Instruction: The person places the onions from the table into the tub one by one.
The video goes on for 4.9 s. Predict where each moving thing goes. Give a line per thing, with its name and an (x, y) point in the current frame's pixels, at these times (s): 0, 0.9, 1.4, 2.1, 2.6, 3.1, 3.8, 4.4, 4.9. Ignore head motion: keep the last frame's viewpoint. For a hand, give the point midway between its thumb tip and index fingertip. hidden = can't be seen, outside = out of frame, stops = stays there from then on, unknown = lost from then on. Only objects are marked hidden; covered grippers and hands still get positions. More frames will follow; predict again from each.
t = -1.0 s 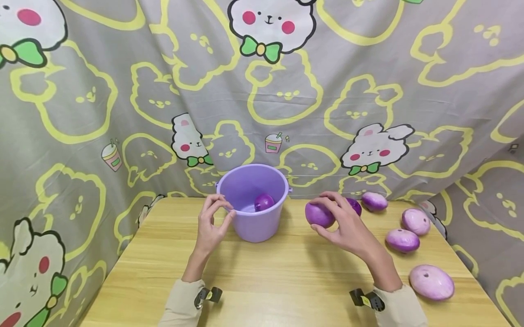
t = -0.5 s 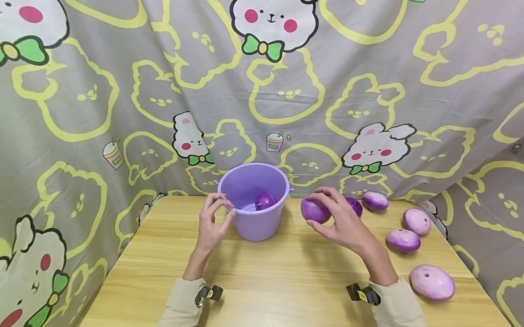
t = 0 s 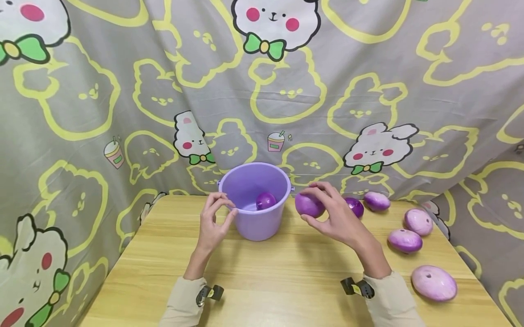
dark purple onion: (309, 204) (298, 196) (290, 191) (278, 188) (270, 190) (265, 191) hidden hidden hidden
right hand: (302, 207) (290, 198) (282, 194) (270, 191) (262, 192) (257, 194) (256, 196) (257, 197) (265, 196)

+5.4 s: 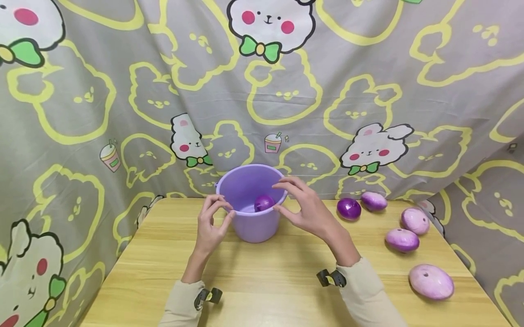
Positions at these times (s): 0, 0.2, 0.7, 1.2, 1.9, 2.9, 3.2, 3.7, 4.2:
right hand: (274, 199) (280, 201) (294, 206) (311, 212) (333, 217) (368, 216) (376, 220) (388, 228) (398, 236)

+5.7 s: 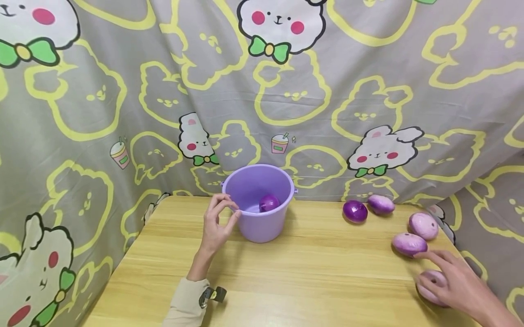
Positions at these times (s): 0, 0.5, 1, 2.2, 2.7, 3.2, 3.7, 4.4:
large pale purple onion: (437, 288) (437, 288) (438, 289) (439, 289) (438, 284) (434, 276) (429, 269) (420, 260)
right hand: (420, 271) (424, 282) (423, 288) (426, 286) (425, 283) (421, 273) (414, 265) (406, 258)

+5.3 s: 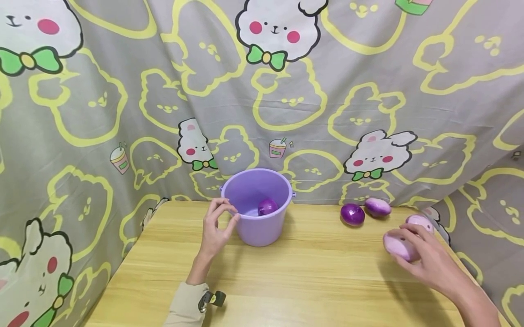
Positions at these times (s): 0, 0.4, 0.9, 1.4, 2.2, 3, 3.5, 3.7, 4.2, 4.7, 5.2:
large pale purple onion: (401, 246) (396, 242) (390, 237) (383, 233) (370, 226) (354, 220) (346, 214) (342, 212) (330, 208) (318, 204) (308, 201)
right hand: (395, 249) (389, 245) (383, 240) (377, 235) (363, 229) (347, 223) (339, 218) (335, 216) (323, 211) (310, 208) (299, 204)

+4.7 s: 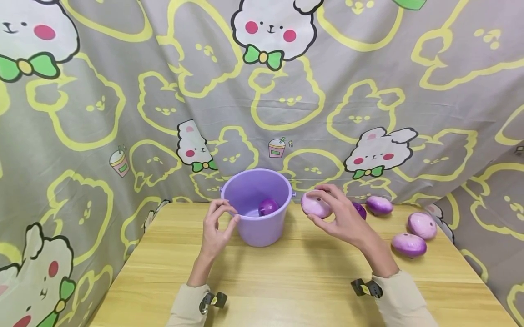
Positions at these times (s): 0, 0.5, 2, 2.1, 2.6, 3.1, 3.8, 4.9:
large pale purple onion: (317, 203) (307, 200) (276, 193) (274, 194) (269, 197) (266, 200) (263, 202) hidden
right hand: (309, 208) (299, 204) (268, 198) (266, 199) (260, 201) (257, 204) (255, 205) (261, 204)

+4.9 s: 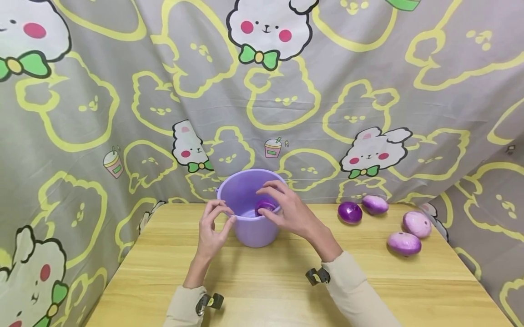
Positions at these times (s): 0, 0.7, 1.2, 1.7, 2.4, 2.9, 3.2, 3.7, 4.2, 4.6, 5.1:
right hand: (258, 204) (271, 208) (283, 212) (296, 215) (312, 217) (324, 214) (330, 213) (341, 210) (356, 206) (371, 203) (382, 203)

